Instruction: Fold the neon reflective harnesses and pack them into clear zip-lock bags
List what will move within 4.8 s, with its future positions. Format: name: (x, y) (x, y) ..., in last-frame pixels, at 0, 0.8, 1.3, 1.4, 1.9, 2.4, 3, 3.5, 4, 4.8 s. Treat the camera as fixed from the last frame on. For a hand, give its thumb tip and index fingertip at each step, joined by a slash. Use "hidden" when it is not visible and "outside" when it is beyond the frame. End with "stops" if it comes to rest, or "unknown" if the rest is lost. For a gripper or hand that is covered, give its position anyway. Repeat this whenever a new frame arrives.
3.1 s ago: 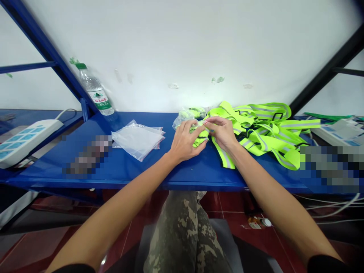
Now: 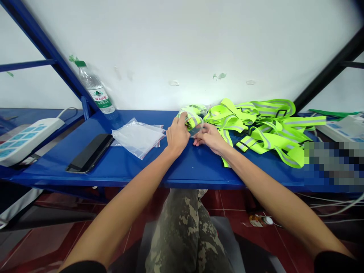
folded neon reflective harness: (192, 121) (190, 118) (192, 117) (192, 116) (194, 121) (195, 120) (198, 127) (196, 131) (196, 130) (191, 133)
clear zip-lock bag: (192, 122) (190, 118) (192, 117) (192, 116) (194, 121) (195, 120) (196, 126) (194, 129) (195, 128) (190, 132)
left hand: (184, 128)/(187, 116) (196, 128)/(196, 128) (192, 133)/(199, 125) (191, 133)/(199, 123) (194, 136)/(194, 121) (207, 134)/(200, 127) (205, 115)/(202, 108) (205, 119)/(200, 117) (206, 119)/(203, 112) (204, 115)/(209, 107)
right hand: (194, 136)/(196, 129) (197, 130)/(198, 140) (201, 124)/(204, 126) (204, 125)/(205, 126) (207, 125)/(208, 125) (208, 122)/(210, 124) (209, 117)/(209, 121) (209, 119)/(207, 122) (209, 119)/(207, 122) (205, 121)/(206, 120)

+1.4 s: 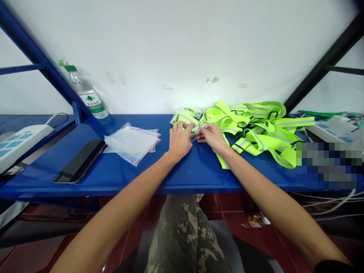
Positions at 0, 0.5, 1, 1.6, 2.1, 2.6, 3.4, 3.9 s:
folded neon reflective harness: (187, 121) (189, 125) (190, 125) (193, 131) (191, 135) (192, 134) (187, 137) (187, 139)
clear zip-lock bag: (187, 121) (189, 125) (190, 125) (192, 130) (189, 133) (190, 133) (185, 136) (185, 137)
left hand: (186, 137)/(194, 127) (189, 140)/(189, 125) (202, 138)/(195, 131) (200, 119)/(197, 112) (199, 123)/(195, 121) (201, 123)/(198, 116) (199, 119)/(203, 111) (199, 123)/(202, 109)
right hand: (199, 128)/(200, 130) (202, 129)/(204, 129) (203, 126)/(205, 128) (204, 121)/(204, 124) (204, 122)/(202, 126) (203, 123)/(202, 126) (200, 125)/(201, 124) (200, 125)/(204, 119)

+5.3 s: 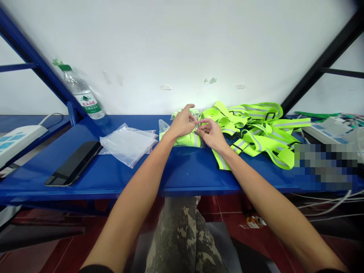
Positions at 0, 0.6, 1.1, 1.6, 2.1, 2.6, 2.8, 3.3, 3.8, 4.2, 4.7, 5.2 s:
folded neon reflective harness: (184, 139) (184, 140) (183, 140) (184, 135) (184, 127) (181, 129) (180, 133) stops
clear zip-lock bag: (182, 137) (182, 138) (182, 138) (182, 133) (184, 126) (180, 129) (180, 133) stops
left hand: (195, 123)/(196, 107) (194, 128)/(197, 114) (192, 128)/(198, 118) (195, 122)/(200, 107) (183, 110)/(187, 98) (194, 115)/(190, 100) (195, 120)/(190, 110) (195, 122)/(191, 112) (190, 123)/(187, 110) (195, 126)/(195, 114) (197, 128)/(196, 118) (197, 124)/(187, 112)
right hand: (195, 130)/(199, 123) (197, 134)/(198, 127) (194, 133)/(198, 126) (198, 129)/(199, 124) (196, 123)/(198, 126) (196, 121)/(200, 129) (196, 122)/(200, 130) (193, 124)/(201, 136) (193, 123)/(199, 132) (196, 122)/(205, 126) (197, 125)/(206, 125) (198, 127)/(203, 125)

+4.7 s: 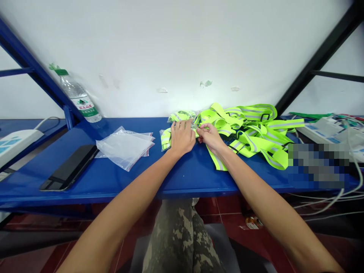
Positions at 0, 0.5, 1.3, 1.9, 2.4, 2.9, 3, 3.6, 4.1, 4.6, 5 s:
folded neon reflective harness: (177, 136) (176, 137) (185, 144) (185, 146) (186, 147) (187, 148) (187, 148) (187, 148) (187, 148) (185, 144) (182, 143)
clear zip-lock bag: (177, 136) (176, 137) (183, 144) (184, 144) (185, 146) (186, 146) (185, 147) (186, 146) (186, 145) (185, 142) (183, 140)
left hand: (193, 130)/(192, 120) (193, 127)/(183, 114) (193, 126)/(193, 123) (193, 126)/(189, 120) (191, 128)/(189, 118) (193, 130)/(190, 117) (193, 130)/(188, 117) (191, 127)/(187, 117) (187, 125)/(186, 115) (184, 121)/(182, 113) (178, 118)/(175, 110)
right hand: (193, 128)/(202, 127) (193, 130)/(199, 127) (196, 125)/(203, 121) (195, 128)/(202, 122) (195, 128)/(202, 123) (193, 129)/(199, 126) (193, 129)/(200, 126) (195, 128)/(195, 130) (194, 128)/(194, 130) (195, 124)/(202, 132) (194, 124)/(203, 133)

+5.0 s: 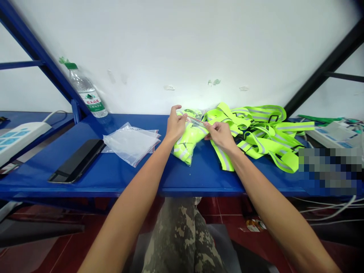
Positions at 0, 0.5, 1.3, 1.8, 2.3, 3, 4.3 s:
folded neon reflective harness: (189, 140) (189, 141) (197, 141) (195, 139) (196, 105) (194, 112) (202, 109)
clear zip-lock bag: (189, 138) (189, 139) (197, 139) (195, 138) (197, 104) (195, 112) (202, 109)
neon reflective harness with black buckles: (225, 119) (225, 119) (225, 119) (225, 119) (225, 119) (225, 119) (208, 126)
stack of clear zip-lock bags: (131, 143) (131, 143) (131, 143) (131, 143) (131, 143) (141, 137) (142, 134)
left hand: (186, 115)/(183, 108) (185, 112)/(183, 106) (194, 117)/(196, 129) (195, 116)/(194, 130) (186, 114)/(175, 105) (183, 132)/(178, 126) (199, 115)/(198, 119)
right hand: (202, 121)/(211, 131) (195, 127)/(195, 126) (199, 122)/(199, 120) (198, 124)/(199, 122) (201, 103)/(206, 105) (189, 123)/(191, 110) (211, 118)/(211, 109)

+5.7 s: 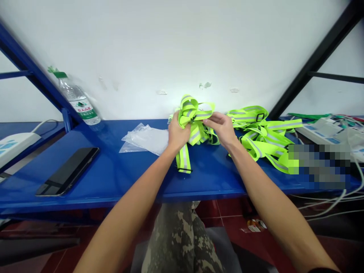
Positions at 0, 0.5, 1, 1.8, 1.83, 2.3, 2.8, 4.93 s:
neon reflective harness with black buckles: (193, 125) (183, 114) (193, 132) (200, 136) (201, 136) (192, 127) (208, 107) (186, 130)
left hand: (187, 123)/(186, 111) (165, 106)/(163, 106) (184, 112)/(180, 112) (189, 134)/(183, 113) (187, 134)/(183, 114) (186, 105)/(177, 91) (196, 105)/(183, 80) (183, 110)/(173, 104)
right hand: (202, 121)/(201, 116) (227, 106)/(220, 106) (200, 127)/(200, 127) unknown

